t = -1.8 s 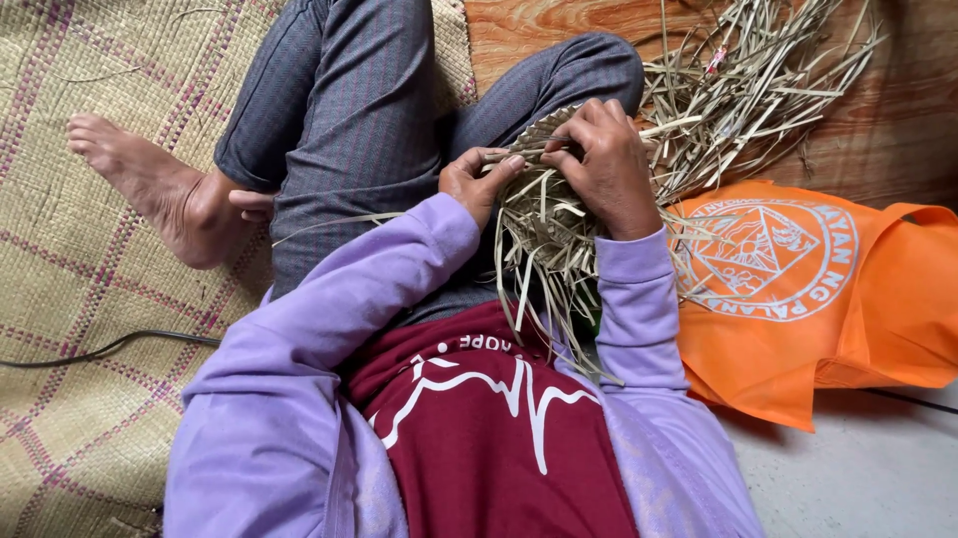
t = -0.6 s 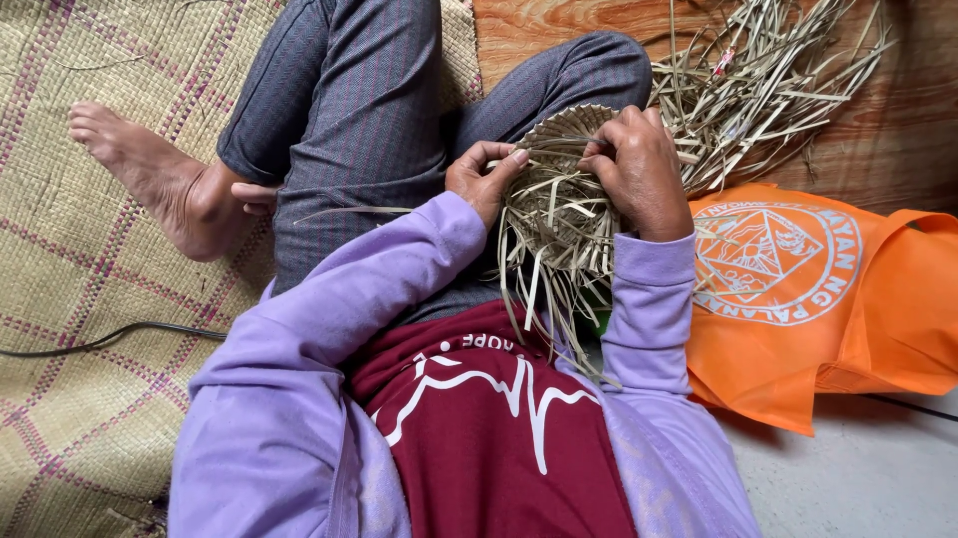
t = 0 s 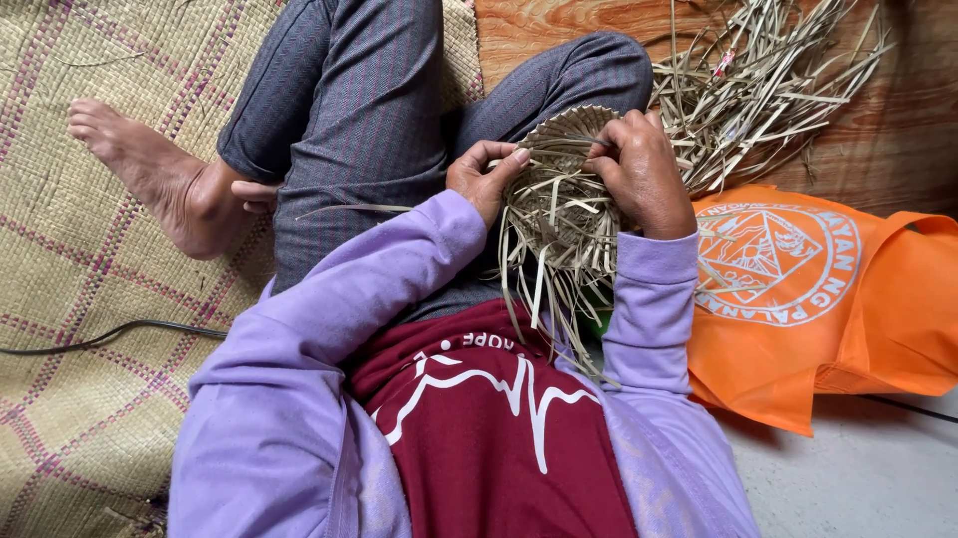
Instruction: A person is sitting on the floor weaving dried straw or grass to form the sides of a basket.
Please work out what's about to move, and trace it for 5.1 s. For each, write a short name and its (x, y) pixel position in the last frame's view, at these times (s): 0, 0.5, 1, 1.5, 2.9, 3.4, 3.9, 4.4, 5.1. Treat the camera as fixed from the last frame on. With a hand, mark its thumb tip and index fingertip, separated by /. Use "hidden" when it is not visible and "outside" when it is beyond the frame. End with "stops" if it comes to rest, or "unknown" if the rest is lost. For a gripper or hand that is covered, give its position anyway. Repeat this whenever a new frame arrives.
left hand: (532, 155)/(521, 149) (506, 143)/(526, 147) (533, 173)/(524, 143) (533, 167)/(523, 150) (510, 175)/(516, 165) (516, 174)/(522, 159) (475, 250)/(470, 257) (513, 167)/(514, 166) (508, 176)/(498, 174)
right hand: (590, 168)/(597, 162) (610, 142)/(630, 119) (564, 160)/(564, 158) (568, 150)/(567, 152) (565, 164)/(561, 151) (557, 154)/(554, 149) stops

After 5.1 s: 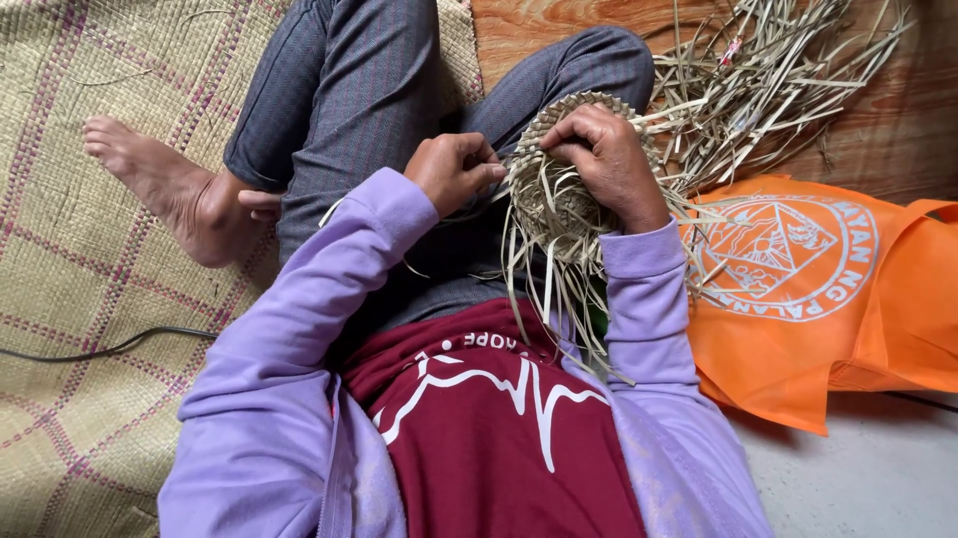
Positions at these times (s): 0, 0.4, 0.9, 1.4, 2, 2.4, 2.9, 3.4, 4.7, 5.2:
left hand: (503, 176)/(493, 175) (500, 168)/(496, 163) (504, 163)/(500, 159) (510, 161)/(515, 159) (516, 168)/(520, 156) (512, 168)/(517, 159) (511, 165)/(517, 157) (510, 167)/(518, 158) (521, 170)/(518, 162) (532, 149)/(523, 151)
right hand: (545, 151)/(544, 146) (547, 150)/(546, 146) (544, 151)/(543, 147) (544, 151)/(543, 147) (543, 158)/(543, 151) (550, 149)/(540, 154) (569, 145)/(543, 148) (586, 148)/(557, 149) (551, 143)/(570, 140) (555, 148)/(564, 144)

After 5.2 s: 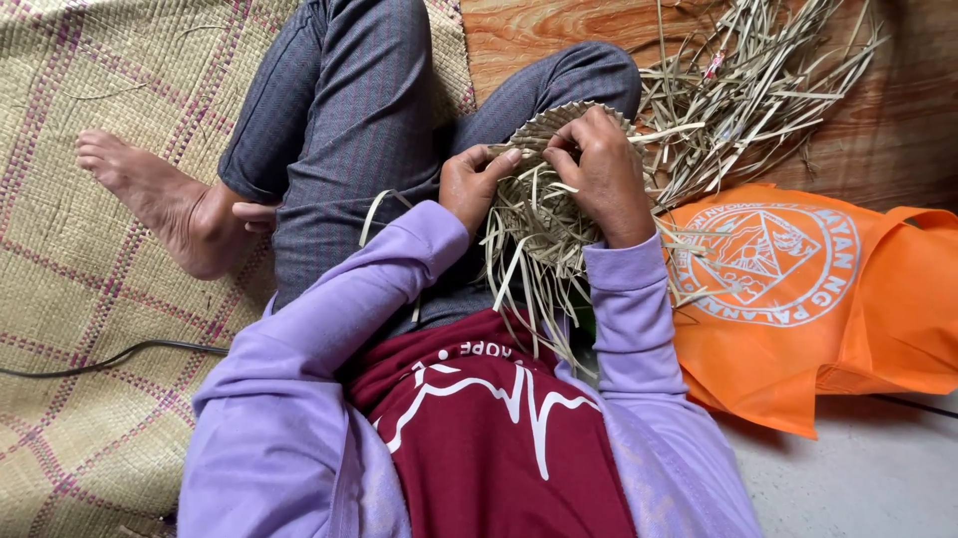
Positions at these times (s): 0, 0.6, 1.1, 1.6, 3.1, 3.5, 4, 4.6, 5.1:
right hand: (547, 156)/(556, 151) (551, 143)/(563, 148) (543, 147)/(557, 147) (550, 144)/(563, 143) (552, 150)/(560, 147) (550, 146)/(559, 145) (544, 145)/(562, 148) (530, 156)/(535, 154) (532, 156)/(533, 153)

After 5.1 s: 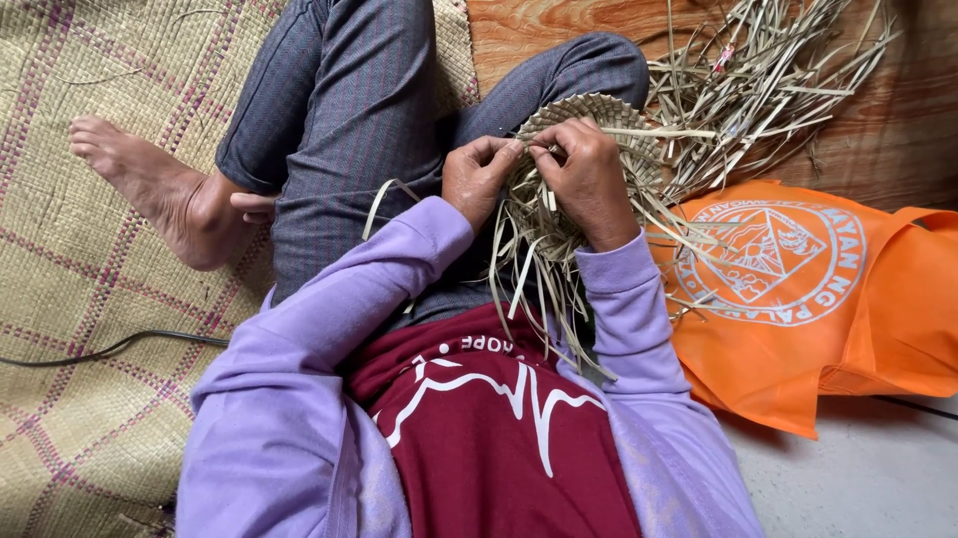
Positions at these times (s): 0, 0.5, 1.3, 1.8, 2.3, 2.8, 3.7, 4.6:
left hand: (519, 148)/(521, 147) (521, 151)/(522, 152) (521, 151)/(523, 147) (525, 150)/(526, 146) (522, 151)/(522, 146) (494, 135)/(516, 146) (514, 149)/(513, 149) (516, 168)/(507, 156)
right hand: (536, 151)/(537, 148) (535, 152)/(535, 151) (544, 155)/(544, 152) (534, 147)/(540, 149) (574, 137)/(578, 133) (568, 134)/(578, 134) (555, 144)/(567, 140) (537, 146)/(550, 144)

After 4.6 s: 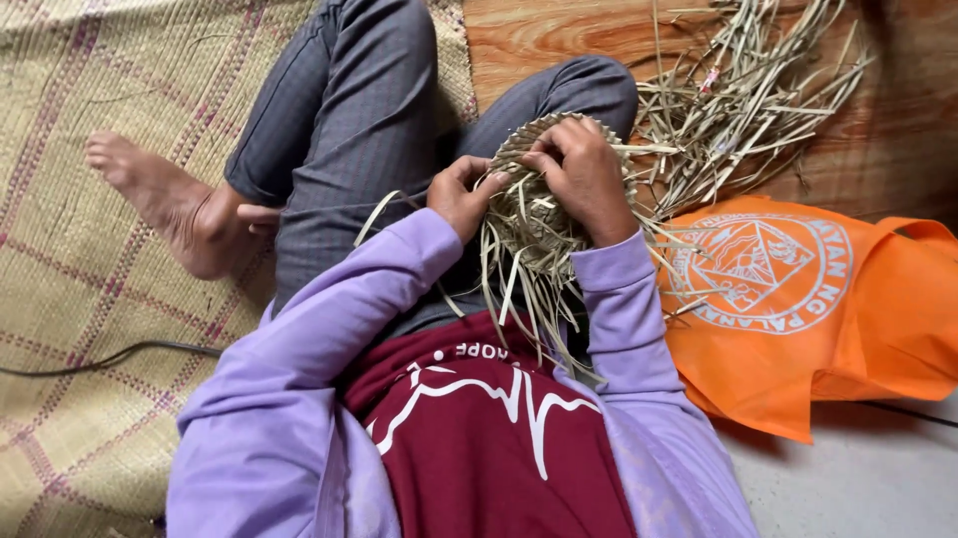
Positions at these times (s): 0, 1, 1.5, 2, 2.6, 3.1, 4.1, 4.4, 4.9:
left hand: (507, 181)/(498, 170) (493, 162)/(499, 161) (519, 183)/(512, 169) (518, 185)/(516, 170) (514, 178)/(510, 158) (520, 183)/(520, 160) (501, 167)/(508, 165) (511, 167)/(511, 165) (542, 184)/(540, 183)
right hand: (527, 160)/(539, 158) (534, 172)/(525, 156) (559, 159)/(549, 166) (557, 155)/(552, 161) (558, 156)/(544, 159) (545, 165)/(542, 162) (550, 156)/(547, 152) stops

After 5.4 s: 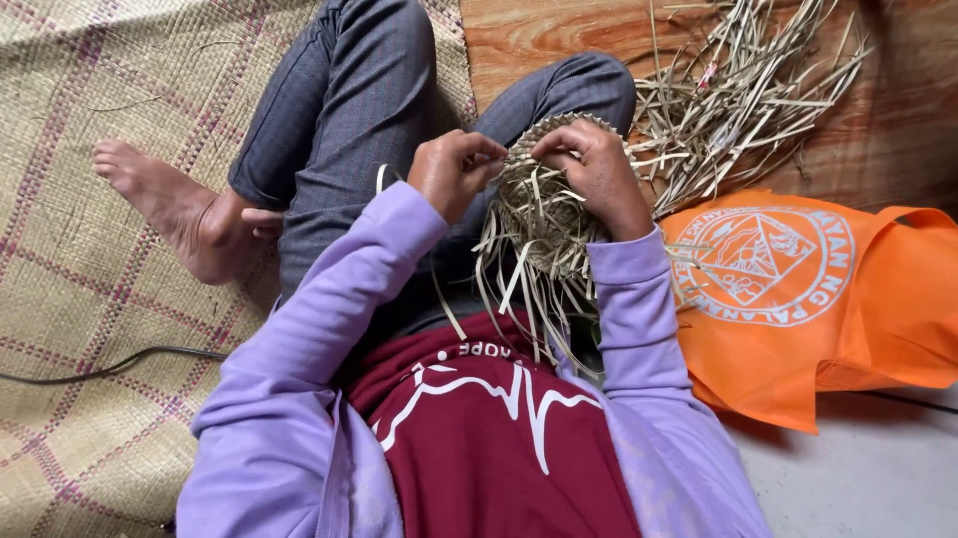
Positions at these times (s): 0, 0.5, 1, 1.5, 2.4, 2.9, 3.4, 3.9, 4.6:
left hand: (502, 169)/(499, 155) (500, 180)/(493, 172) (502, 172)/(498, 163) (495, 137)/(490, 141) (498, 183)/(501, 173) (492, 177)/(493, 175) (489, 177)/(488, 174) (512, 186)/(493, 164) (504, 160)/(493, 156)
right hand: (539, 159)/(536, 153) (541, 160)/(537, 157) (538, 163)/(537, 158) (530, 171)/(535, 164) (546, 173)/(536, 168) (589, 161)/(593, 159) (622, 152)/(622, 148) (531, 168)/(547, 158) (578, 168)/(583, 164)

